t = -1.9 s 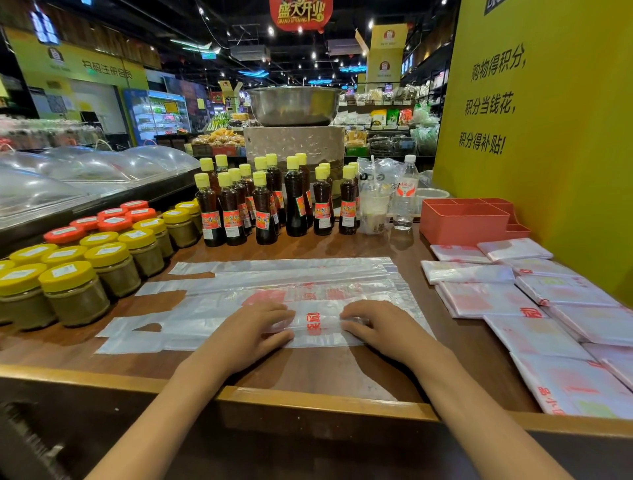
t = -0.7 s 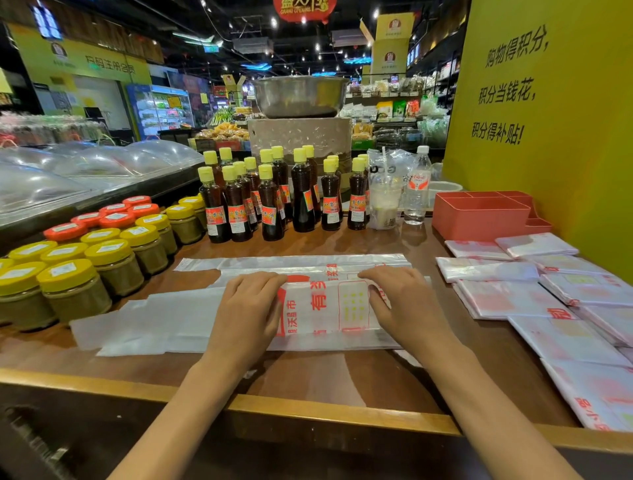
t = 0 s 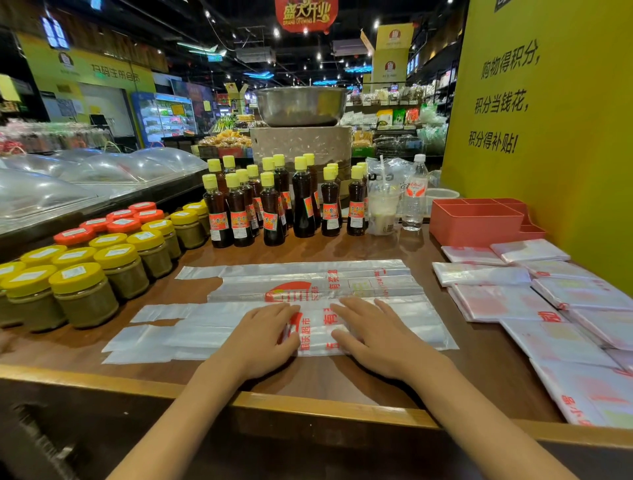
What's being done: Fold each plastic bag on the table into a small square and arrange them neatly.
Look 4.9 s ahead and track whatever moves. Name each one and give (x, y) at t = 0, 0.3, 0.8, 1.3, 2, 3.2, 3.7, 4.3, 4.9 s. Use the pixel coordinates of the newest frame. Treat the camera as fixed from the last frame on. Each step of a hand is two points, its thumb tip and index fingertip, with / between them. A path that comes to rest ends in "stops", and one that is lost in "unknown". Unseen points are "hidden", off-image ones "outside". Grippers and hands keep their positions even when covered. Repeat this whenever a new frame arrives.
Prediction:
translucent plastic bag with red print: (302, 330) (302, 329) (298, 328) (295, 329) (301, 328) (289, 322) (301, 328) (300, 327) (305, 331)
left hand: (303, 328)/(300, 299) (302, 333)/(300, 302) (282, 324)/(268, 298) (263, 311)/(236, 295) (309, 344)/(303, 306) (280, 294)/(281, 285) (310, 337)/(302, 306) (310, 336)/(298, 299) (291, 329)/(300, 301)
right hand: (335, 329)/(331, 302) (331, 338)/(328, 310) (368, 324)/(372, 299) (376, 318)/(394, 290) (348, 331)/(347, 312) (360, 304)/(356, 285) (344, 325)/(344, 296) (341, 331)/(345, 295) (355, 322)/(344, 315)

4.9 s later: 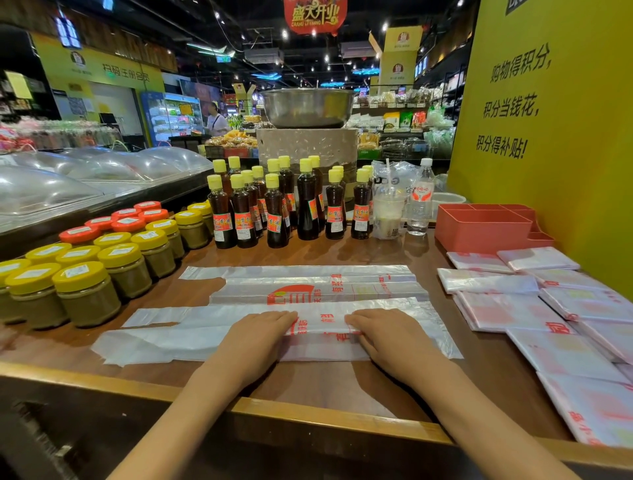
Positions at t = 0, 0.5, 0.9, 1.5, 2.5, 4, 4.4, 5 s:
translucent plastic bag with red print: (307, 336) (301, 337) (299, 304) (301, 315) (306, 315) (355, 318) (339, 318) (329, 318)
left hand: (292, 333)/(302, 305) (236, 332)/(251, 328) (212, 309)/(224, 296) (292, 318)/(291, 297) (285, 322)/(281, 304) (355, 308)/(350, 304) (346, 307)/(338, 298) (318, 291)/(315, 293)
right hand: (357, 329)/(346, 321) (374, 320)/(370, 326) (363, 299)/(362, 293) (321, 312)/(316, 296) (376, 304)/(383, 285) (367, 298)/(369, 277) (359, 290)/(355, 279) (355, 320)/(337, 312)

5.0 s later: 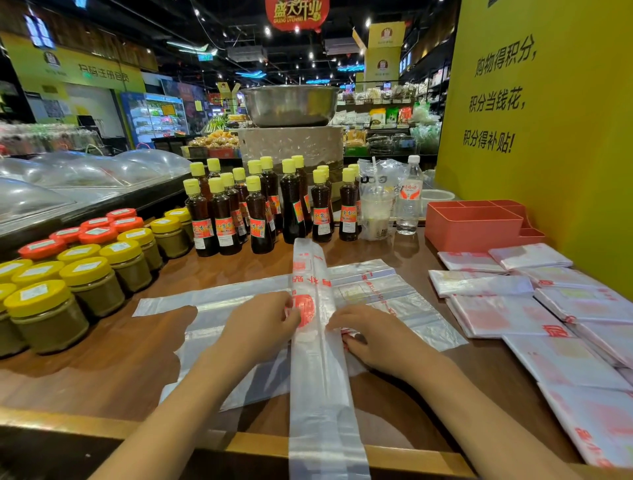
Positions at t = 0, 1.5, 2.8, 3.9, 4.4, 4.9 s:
translucent plastic bag with red print: (316, 332) (310, 330) (326, 308) (316, 310) (317, 308) (330, 314)
left hand: (303, 303)/(300, 304) (308, 365)/(318, 331) (302, 326)/(301, 343) (307, 326)/(293, 339) (314, 331)/(311, 326) (324, 350)/(327, 344)
right hand: (344, 332)/(325, 325) (331, 346)/(323, 337) (345, 345)/(336, 315) (327, 321)/(344, 330) (326, 329)/(336, 332) (332, 330)/(325, 310)

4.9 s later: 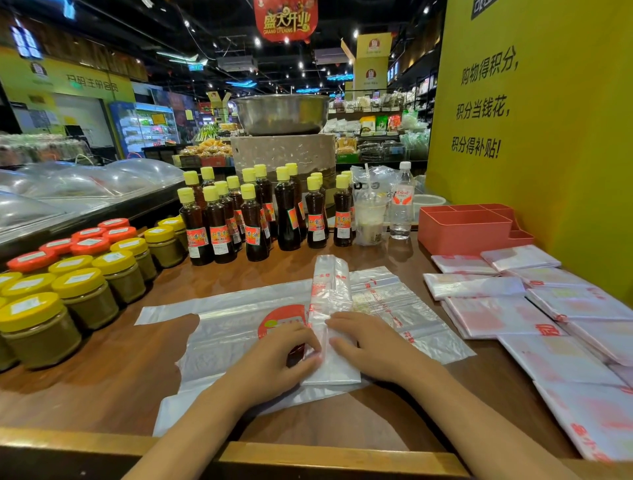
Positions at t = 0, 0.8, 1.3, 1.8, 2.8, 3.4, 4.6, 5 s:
translucent plastic bag with red print: (328, 320) (317, 317) (319, 321) (316, 317) (309, 316) (311, 316) stops
left hand: (324, 355)/(326, 349) (318, 358)/(331, 332) (328, 371)/(329, 331) (329, 370)/(329, 326) (304, 330)/(293, 302) (306, 330)/(292, 297) (309, 336)/(303, 303) (301, 333)/(302, 314)
right hand: (331, 336)/(323, 315) (338, 340)/(332, 316) (361, 328)/(337, 306) (348, 338)/(329, 325) (332, 320)/(334, 305) (324, 341)/(319, 297) (331, 329)/(333, 300) (326, 328)/(323, 322)

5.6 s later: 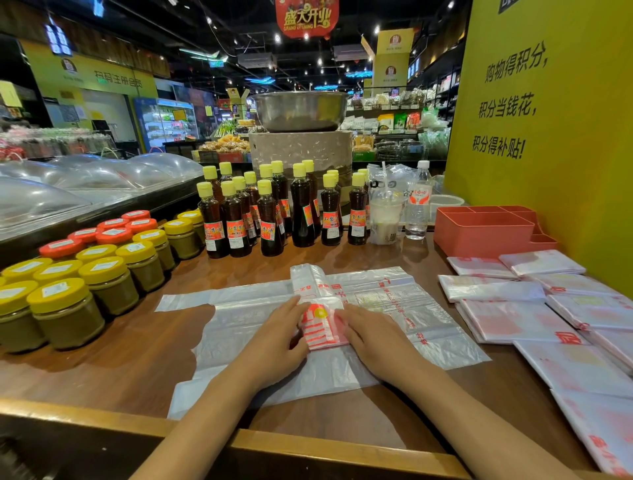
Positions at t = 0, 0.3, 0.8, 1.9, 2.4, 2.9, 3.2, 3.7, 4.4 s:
translucent plastic bag with red print: (318, 311) (310, 310) (320, 317) (323, 321) (318, 322) (319, 325) (322, 324) (309, 326) (314, 329)
left hand: (315, 333)/(317, 298) (318, 333)/(314, 304) (327, 350)/(325, 313) (310, 322)/(302, 294) (308, 327)/(307, 300) (312, 333)/(310, 296) (316, 334)/(316, 305) (311, 330)/(307, 310) (309, 329)/(309, 305)
right hand: (343, 321)/(334, 309) (336, 331)/(325, 314) (336, 341)/(331, 313) (339, 323)/(343, 293) (330, 335)/(332, 301) (327, 345)/(325, 314) (331, 316)/(327, 319) (322, 321)/(317, 298) (323, 326)/(319, 305)

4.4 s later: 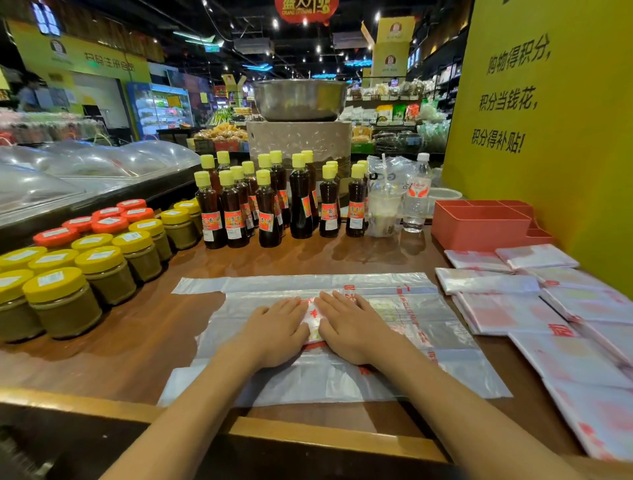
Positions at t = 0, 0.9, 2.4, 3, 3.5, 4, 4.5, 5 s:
translucent plastic bag with red print: (314, 320) (338, 297) (618, 357) (605, 362) (631, 371) stops
translucent plastic bag with red print: (318, 356) (318, 356) (318, 356) (318, 356) (334, 334) (302, 319) (306, 309) (319, 299)
left hand: (308, 319)/(308, 296) (327, 331)/(331, 307) (560, 408)/(567, 376) (558, 406)/(557, 370) (415, 380)/(395, 328) (285, 382)/(280, 327) (289, 354)/(280, 311) (221, 330)/(232, 305)
right hand: (322, 317)/(318, 296) (357, 295)/(363, 277) outside outside (476, 360)/(466, 320) (329, 359)/(330, 324) (350, 313)/(356, 343) (372, 304)/(383, 337)

